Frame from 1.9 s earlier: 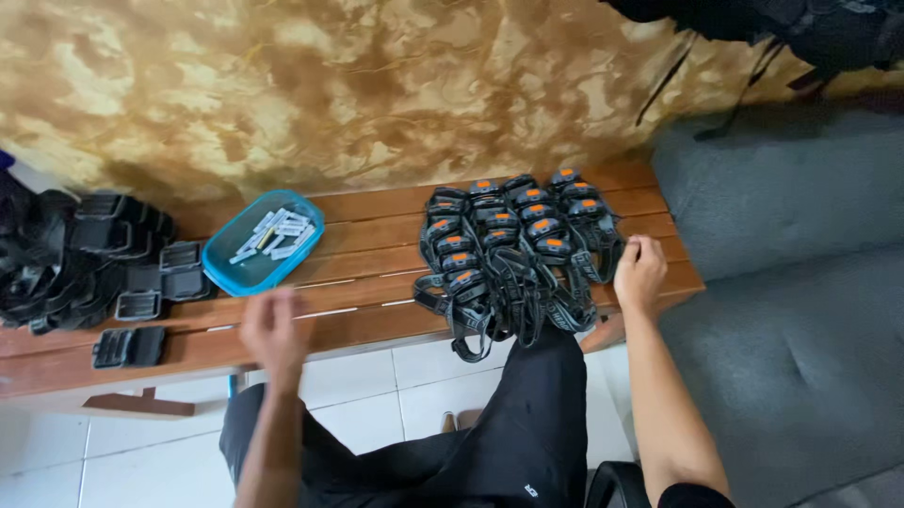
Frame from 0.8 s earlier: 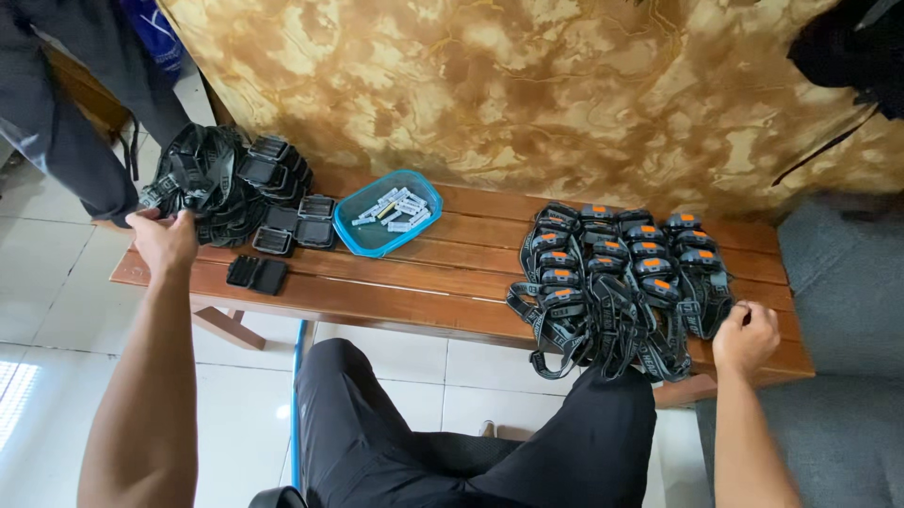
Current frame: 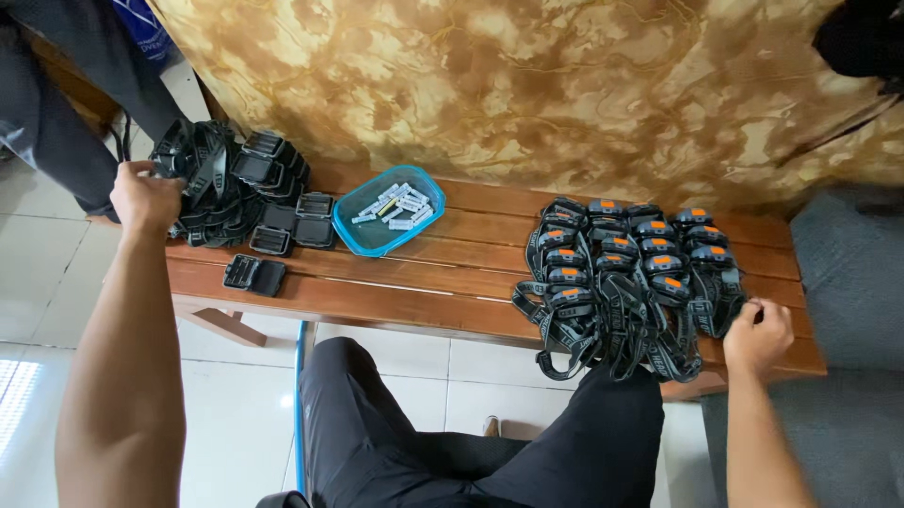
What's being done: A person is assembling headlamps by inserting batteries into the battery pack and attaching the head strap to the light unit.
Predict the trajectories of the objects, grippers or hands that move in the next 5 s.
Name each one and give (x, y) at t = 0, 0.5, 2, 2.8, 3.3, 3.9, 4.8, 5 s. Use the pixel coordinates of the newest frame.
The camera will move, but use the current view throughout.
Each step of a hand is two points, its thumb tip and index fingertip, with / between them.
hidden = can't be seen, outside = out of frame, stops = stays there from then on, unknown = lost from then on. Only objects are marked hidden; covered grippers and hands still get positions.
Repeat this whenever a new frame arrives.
black and grey head strap: (172, 159) (178, 146) (387, 278) stops
black hinged headlamp battery case: (258, 158) (258, 158) (258, 158) (397, 199) (503, 309) (483, 285) stops
left hand: (183, 179)/(152, 170) (158, 129)/(157, 142) (324, 217)/(319, 205) (407, 236)/(387, 183) (488, 337)/(509, 263) (476, 269)/(466, 265) (387, 205)/(392, 198) (363, 217)/(367, 219)

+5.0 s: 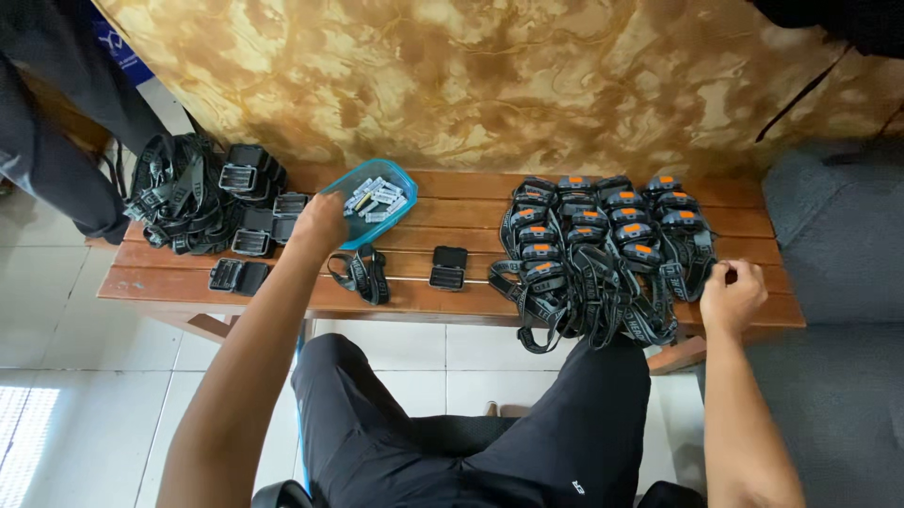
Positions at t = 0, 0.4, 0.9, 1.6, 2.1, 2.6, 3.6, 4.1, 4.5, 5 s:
white AAA battery: hidden hidden hidden hidden hidden (354, 193) (460, 265) (471, 248) stops
left hand: (331, 217)/(336, 219) (334, 214)/(339, 209) (341, 222)/(340, 213) (371, 213)/(372, 206) (366, 220)/(367, 214) (356, 200)/(371, 196) (439, 260)/(452, 264) (456, 276)/(435, 237) (459, 294)/(430, 240) (463, 283)/(436, 232)
right hand: (724, 265)/(722, 263) (724, 264)/(722, 262) (723, 263)/(722, 262) (725, 265)/(723, 262) (725, 263)/(721, 262) (726, 262)/(725, 262) (472, 264)/(470, 262) (474, 252)/(480, 247) (471, 256)/(473, 240) (467, 258)/(474, 250)

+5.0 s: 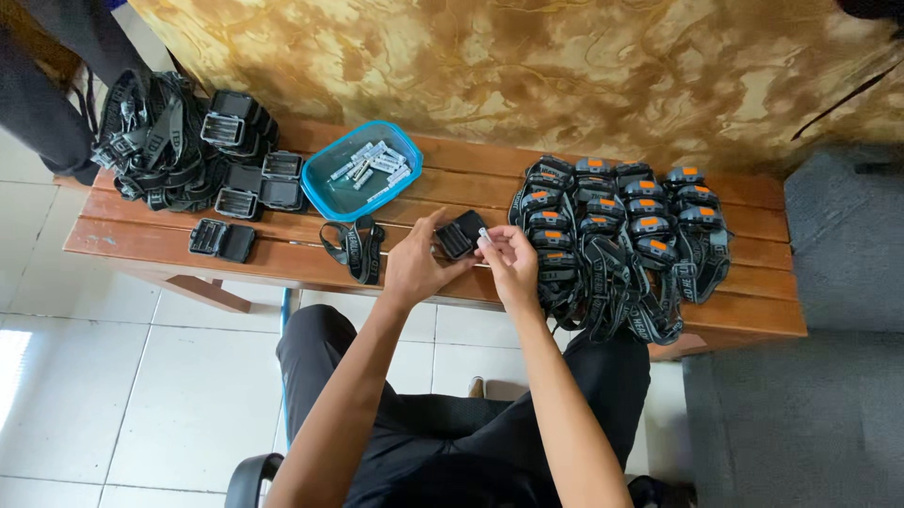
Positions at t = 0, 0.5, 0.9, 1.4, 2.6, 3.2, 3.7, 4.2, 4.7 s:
white AAA battery: (484, 237) (483, 237) (478, 243) (477, 242) (478, 241) (469, 239) (467, 238) stops
left hand: (473, 268)/(447, 211) (462, 258)/(454, 212) (463, 263)/(458, 217) (464, 264)/(458, 214) (464, 268)/(458, 217) (461, 267)/(458, 218) (458, 265)/(449, 221) (458, 263)/(447, 219) (450, 252)/(447, 228)
right hand: (479, 241)/(486, 233) (485, 236)/(488, 224) (481, 241)/(484, 227) (478, 243)/(488, 232) (480, 240)/(487, 232) (470, 240)/(466, 228) (466, 241)/(458, 226) (467, 245)/(461, 235) (457, 264)/(459, 258)

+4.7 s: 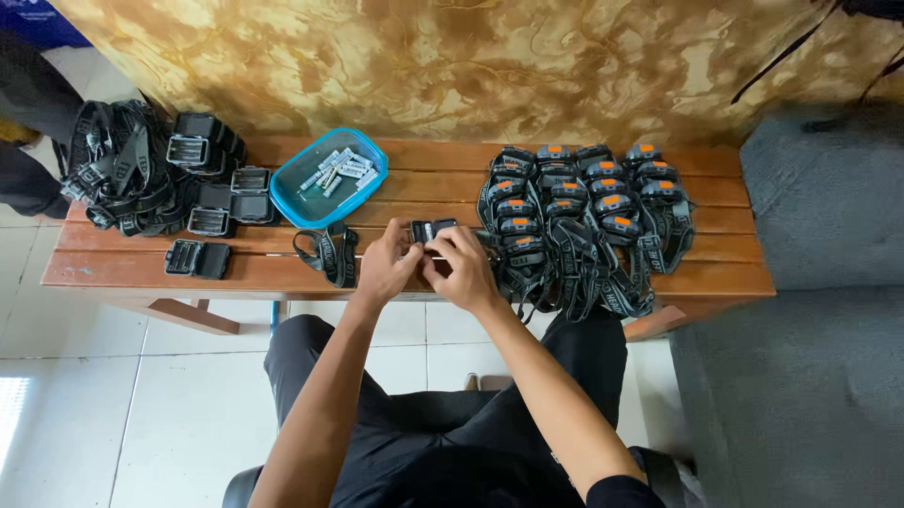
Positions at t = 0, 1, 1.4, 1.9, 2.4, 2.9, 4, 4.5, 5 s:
black hinged headlamp battery case: (434, 231) (430, 216) (431, 218) (431, 217) (420, 220) (422, 222) (433, 220) stops
white AAA battery: hidden hidden hidden hidden (428, 248) (437, 235) (429, 230) (425, 229) (420, 228)
left hand: (421, 247)/(416, 225) (415, 228)/(413, 211) (416, 228)/(416, 215) (417, 228)/(418, 216) (403, 230)/(406, 218) (404, 225)/(413, 219) (417, 230)/(420, 220) (413, 227)/(418, 219) (411, 224)/(419, 212)
right hand: (427, 257)/(427, 251) (416, 264)/(421, 259) (411, 260)/(421, 262) (411, 262)/(420, 261) (426, 253)/(431, 246) (438, 244)/(436, 224) (426, 244)/(429, 227) (426, 245)/(425, 230) (421, 237)/(420, 224)

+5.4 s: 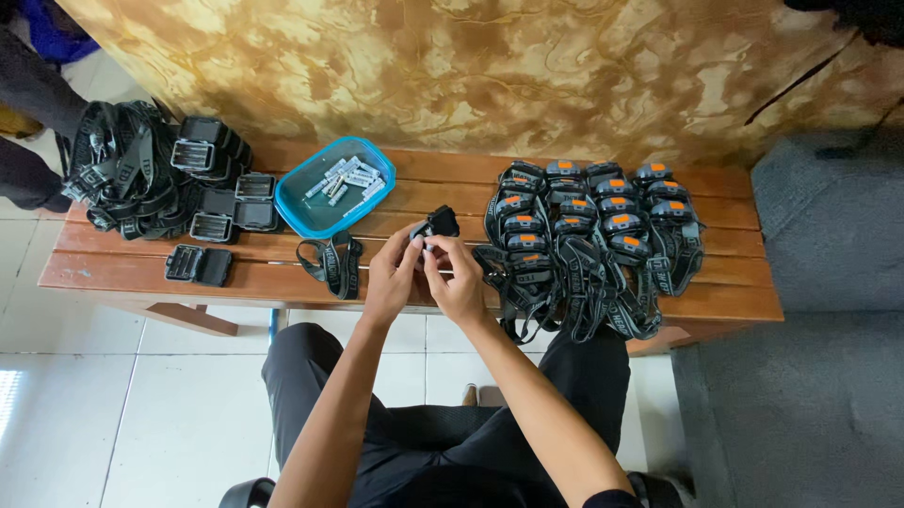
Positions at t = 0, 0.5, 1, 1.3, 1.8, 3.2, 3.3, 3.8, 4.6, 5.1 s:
black hinged headlamp battery case: (436, 226) (437, 227) (438, 228) (438, 227) (435, 228) (425, 238) (421, 237) (408, 256) (418, 231) (402, 231)
left hand: (418, 239)/(424, 221) (417, 242)/(422, 218) (415, 243)/(423, 221) (417, 244)/(424, 224) (417, 242)/(422, 225) (402, 238)/(415, 235) (398, 236)/(411, 237) (395, 238)/(405, 241) (403, 248)/(404, 235) (404, 243)/(395, 234)
right hand: (427, 251)/(425, 240) (423, 251)/(415, 242) (420, 254)/(411, 243) (421, 254)/(416, 242) (427, 256)/(424, 245) (416, 258)/(406, 251) (416, 252)/(410, 252) (343, 189)/(342, 196) (347, 193)/(351, 196) (434, 219)/(423, 211)

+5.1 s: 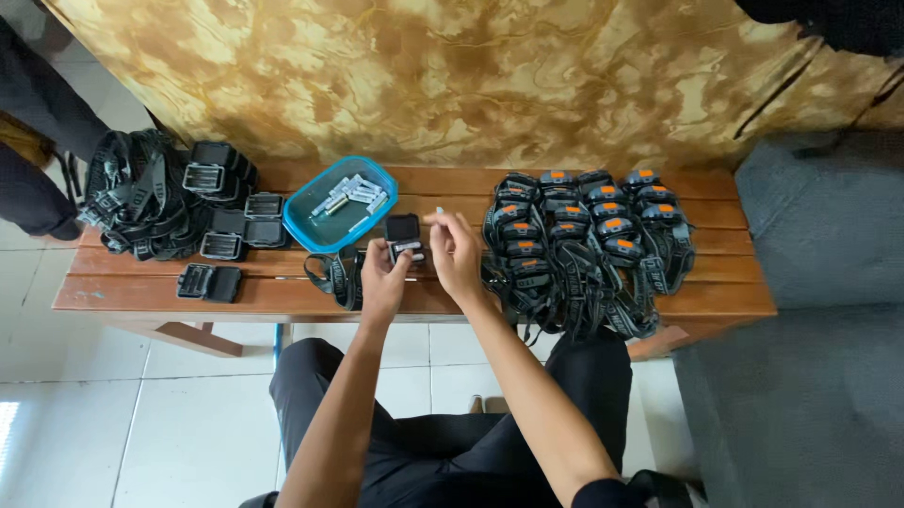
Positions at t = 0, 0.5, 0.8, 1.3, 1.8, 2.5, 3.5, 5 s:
black hinged headlamp battery case: (404, 240) (415, 239) (408, 233) (413, 233) (414, 236) (417, 239) (418, 244) (434, 248)
white AAA battery: (407, 246) (419, 245) (413, 240) (422, 240) (419, 241) (423, 246) (417, 253) (427, 247)
white AAA battery: (439, 213) (440, 242) (436, 248) (425, 251) (433, 244) (428, 260) (421, 267) (415, 251)
left hand: (406, 251)/(397, 243) (428, 248)/(416, 236) (419, 246)/(409, 226) (414, 242)/(420, 231) (410, 241)/(420, 232) (411, 242)/(423, 236) (426, 252)/(424, 254) (433, 251)/(423, 251)
right hand: (435, 225)/(424, 218) (443, 241)/(438, 236) (428, 251)/(427, 243) (430, 254)/(425, 246) (445, 242)/(437, 233) (436, 248)/(437, 244) (428, 260)/(437, 252) (446, 242)/(443, 256)

